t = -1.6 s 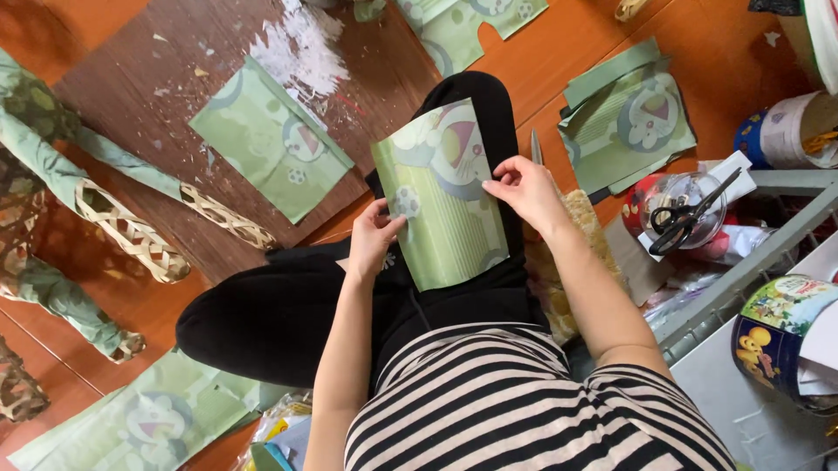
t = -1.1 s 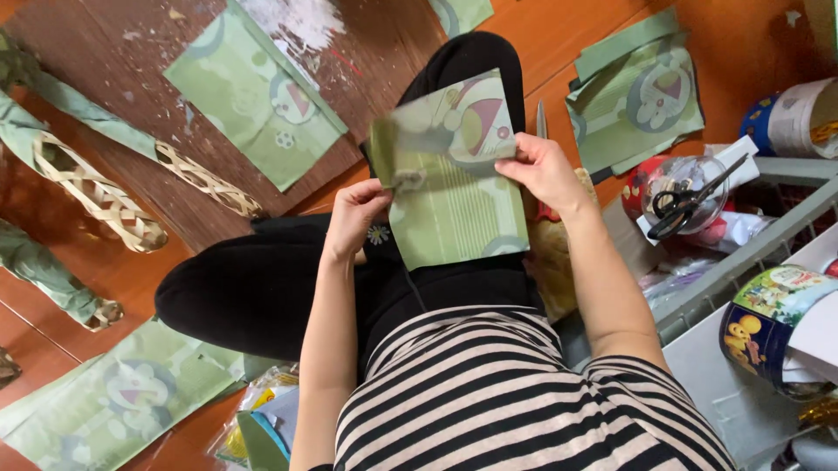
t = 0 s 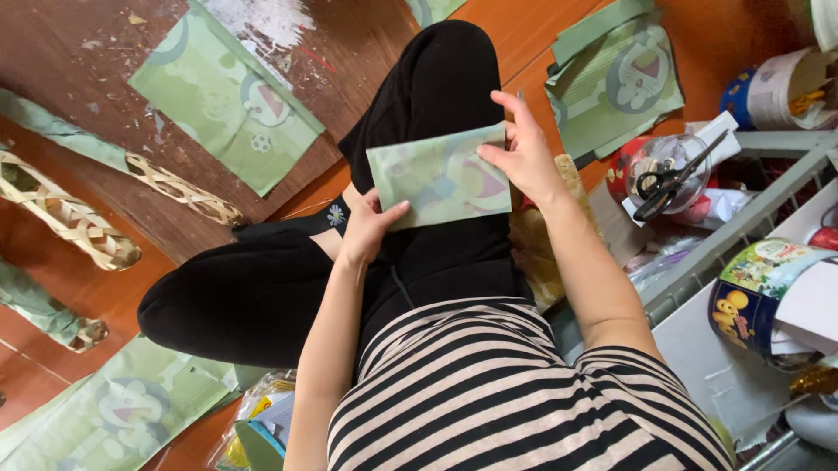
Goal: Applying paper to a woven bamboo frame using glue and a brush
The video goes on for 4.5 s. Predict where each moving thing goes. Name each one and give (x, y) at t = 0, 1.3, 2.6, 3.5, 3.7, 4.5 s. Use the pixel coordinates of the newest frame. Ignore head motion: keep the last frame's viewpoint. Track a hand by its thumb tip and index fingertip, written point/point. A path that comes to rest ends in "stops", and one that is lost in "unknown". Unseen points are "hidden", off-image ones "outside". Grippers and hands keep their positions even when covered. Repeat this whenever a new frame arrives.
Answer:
small green patterned paper: (440, 177) (405, 151) (391, 175) (394, 180) (427, 187) (352, 202)
red-handled scissors: (526, 177) (508, 257) (434, 209) (445, 144) (456, 144) (444, 234)
square green paper offcut: hidden hidden (441, 133) (384, 100) (390, 54) outside
left hand: (408, 202)/(394, 182) (394, 199)/(384, 192) (395, 204)/(381, 195) (404, 207)/(392, 196) (434, 215)/(422, 198) (331, 201)/(329, 194)
right hand: (482, 156)/(496, 96) (506, 278)/(513, 274) (431, 208)/(445, 229) (449, 189)/(449, 161) (444, 190)/(453, 156) (471, 244)/(448, 248)

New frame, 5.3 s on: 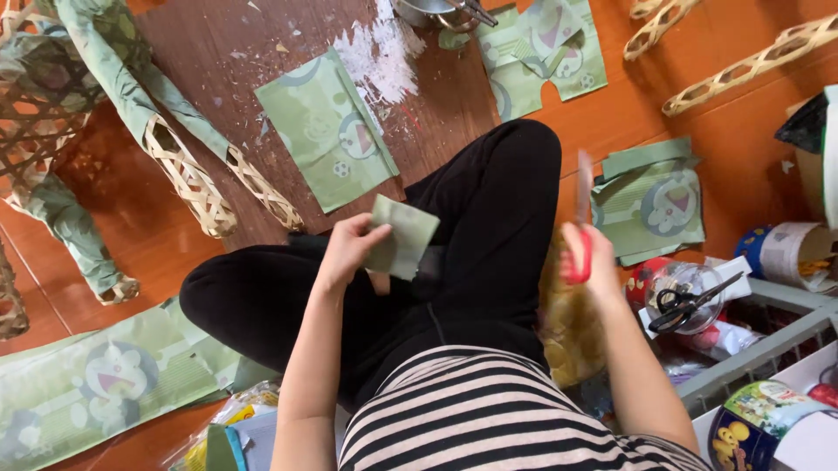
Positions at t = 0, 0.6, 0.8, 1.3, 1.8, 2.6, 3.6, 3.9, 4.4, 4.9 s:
small green patterned paper: (401, 238) (381, 190) (368, 181) (343, 158) (328, 133) stops
red-handled scissors: (581, 225) (561, 246) stops
thin two-stick glue brush: (474, 10) (474, 10) (474, 10) outside (446, 28) (299, 121) (358, 142) (334, 117) (307, 96) (282, 113)
narrow folded green paper offcut: hidden hidden (386, 128) (342, 36) stops
left hand: (396, 234)/(396, 230) (371, 185)/(364, 188) (350, 179)/(349, 182) (324, 162)/(321, 152) (315, 138)/(316, 131) (327, 158)/(313, 136) (312, 144)/(314, 136) stops
right hand: (556, 236)/(565, 237) (396, 177)/(390, 143) (432, 119)/(431, 90) (474, 6)/outside (469, 60)/(469, 45) (362, 151)/(337, 138) (411, 185)/(396, 164) (387, 164)/(371, 142) (368, 143)/(344, 121) (355, 151)/(331, 134)

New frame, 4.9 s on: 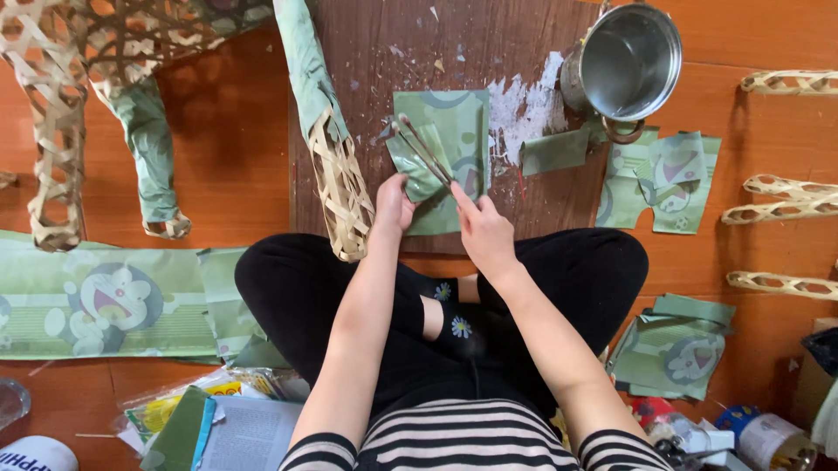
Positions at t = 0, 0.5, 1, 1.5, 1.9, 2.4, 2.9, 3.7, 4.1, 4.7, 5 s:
small green patterned paper: (419, 164) (421, 160) (418, 162) (422, 162) (421, 161) (420, 167) (381, 185) (390, 179) (391, 178) (436, 212) (507, 225)
thin two-stick glue brush: (424, 153) (472, 208) (457, 146) (422, 173) (499, 151) (680, 33) (631, 170) stops
woven bamboo horse frame: (144, 29) (144, 29) (144, 29) (144, 29) (144, 29) (144, 29) (144, 29) (144, 29) (144, 29) (182, 38) (213, 83)
left hand: (404, 172)/(410, 167) (402, 169)/(413, 167) (401, 171)/(411, 169) (402, 169)/(411, 167) (402, 166)/(409, 165) (394, 175)/(407, 170) (349, 198)/(366, 190) (346, 198)/(360, 191) (351, 187)/(368, 181) (361, 185)/(375, 176) (393, 144)/(376, 122)
right hand: (460, 209)/(449, 186) (497, 259)/(491, 235) (480, 200)/(471, 175) (459, 209)/(444, 184) (495, 184)/(489, 161) (684, 80)/(680, 78) (583, 89)/(589, 63) (424, 131)/(400, 106) (426, 128)/(404, 114) (446, 214)/(446, 215) (530, 224)/(528, 222)

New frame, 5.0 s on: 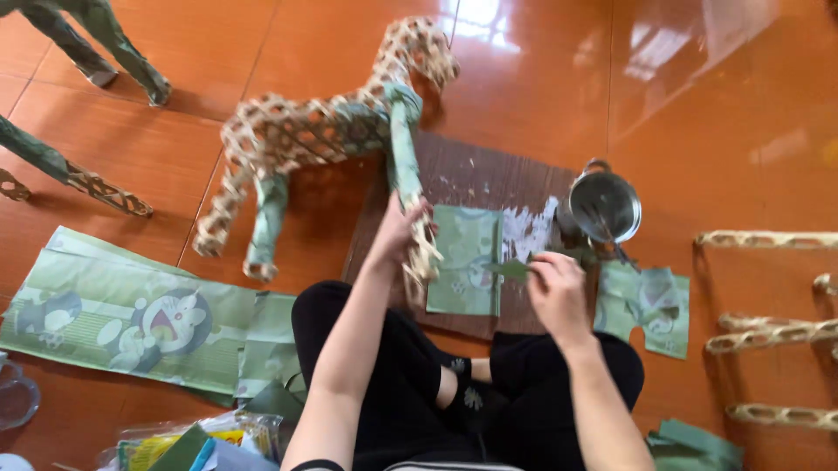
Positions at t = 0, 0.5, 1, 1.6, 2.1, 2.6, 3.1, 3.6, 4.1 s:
small green patterned paper: (511, 270) (403, 149) (399, 120) (393, 111) (400, 119) (402, 120) (400, 126) (393, 122) (407, 127)
woven bamboo horse frame: (327, 128) (346, 130) (342, 134) (342, 134) (342, 134) (342, 134) (342, 134) (342, 134) (358, 146)
left hand: (426, 200)/(411, 188) (444, 233)/(427, 213) (380, 167)/(372, 142) (419, 129)/(411, 101) (420, 145)/(396, 100) (416, 150)/(390, 97) (401, 149)/(378, 103) (387, 163)/(369, 100) (201, 263)/(202, 257)
right hand: (529, 270)/(528, 267) (427, 135)/(424, 125) (422, 114)/(427, 122) (419, 113)/(429, 101) (430, 137)/(415, 102) (407, 123)/(403, 96) (425, 141)/(410, 100) (424, 143)/(416, 98) (461, 283)/(453, 248)

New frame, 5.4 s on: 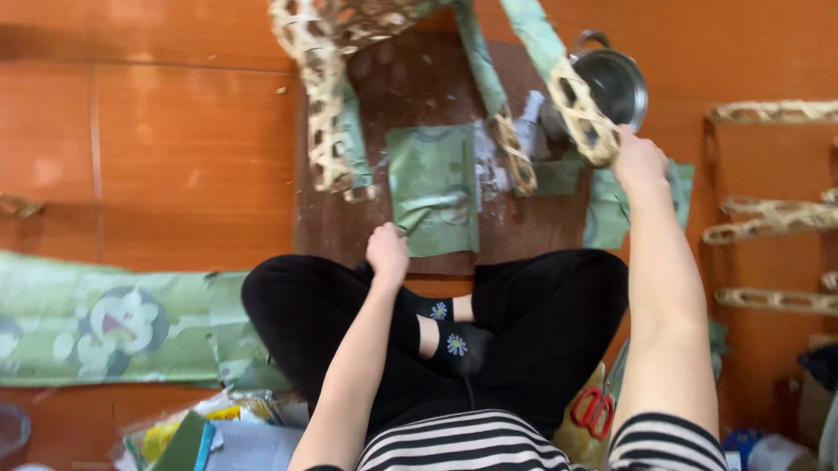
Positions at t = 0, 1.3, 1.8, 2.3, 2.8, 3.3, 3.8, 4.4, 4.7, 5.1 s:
thin two-stick glue brush: hidden (402, 154) (456, 263) (455, 164) (446, 250) (444, 156) (406, 156) (488, 200) (557, 150) (567, 156)
large green patterned paper sheet: (433, 190) (401, 180) (408, 176) (410, 182) (410, 182) (405, 185) (409, 187) (427, 190) (424, 184) (435, 183)
left hand: (406, 246)/(396, 241) (391, 232)/(390, 232) (391, 219)/(394, 219) (391, 226)/(397, 227) (392, 224)/(394, 223) (385, 227)/(388, 227) (392, 225)/(393, 223) (395, 225)/(399, 224) (405, 219)/(406, 219) (425, 211)/(426, 216)
right hand: (619, 153)/(630, 125) (420, 192)/(421, 189) (474, 298)/(473, 288) (470, 206)/(469, 177) (470, 298)/(454, 264) (458, 210)/(450, 173) (431, 208)/(427, 179) (495, 243)/(499, 221) (550, 180)/(553, 165) (541, 151)/(572, 121)

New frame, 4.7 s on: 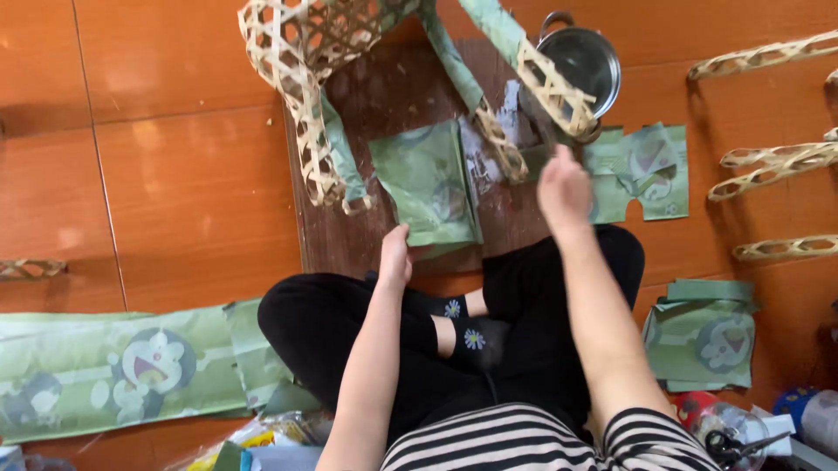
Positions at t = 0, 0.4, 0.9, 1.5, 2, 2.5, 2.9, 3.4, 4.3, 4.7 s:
thin two-stick glue brush: (547, 131) (557, 136) (573, 146) (598, 160) (598, 160) (598, 160) hidden hidden hidden hidden
woven bamboo horse frame: (347, 26) (347, 26) (372, 36) (406, 81) (422, 93) (441, 112) (468, 129) (422, 103) (385, 65) (388, 69)
large green patterned paper sheet: (423, 183) (434, 181) (480, 211) (429, 269) (421, 235) (432, 255) (459, 280) (400, 224) (380, 180) (384, 181)
left hand: (409, 221)/(411, 220) (427, 211)/(429, 214) (313, 176)/(343, 175) (410, 235)/(420, 227) (385, 204)/(364, 173) (416, 174)/(416, 157) (443, 190)/(435, 163) (418, 190)/(380, 189) (407, 178)/(390, 170) (406, 177)/(389, 170)
right hand: (549, 161)/(551, 145) (533, 133)/(561, 98) (469, 224)/(456, 226) (422, 210)/(404, 213) (393, 158)/(375, 116) (397, 227)/(401, 186) (448, 199)/(446, 184) (412, 221)/(409, 186) (436, 234)/(439, 185) (406, 188)/(415, 182)

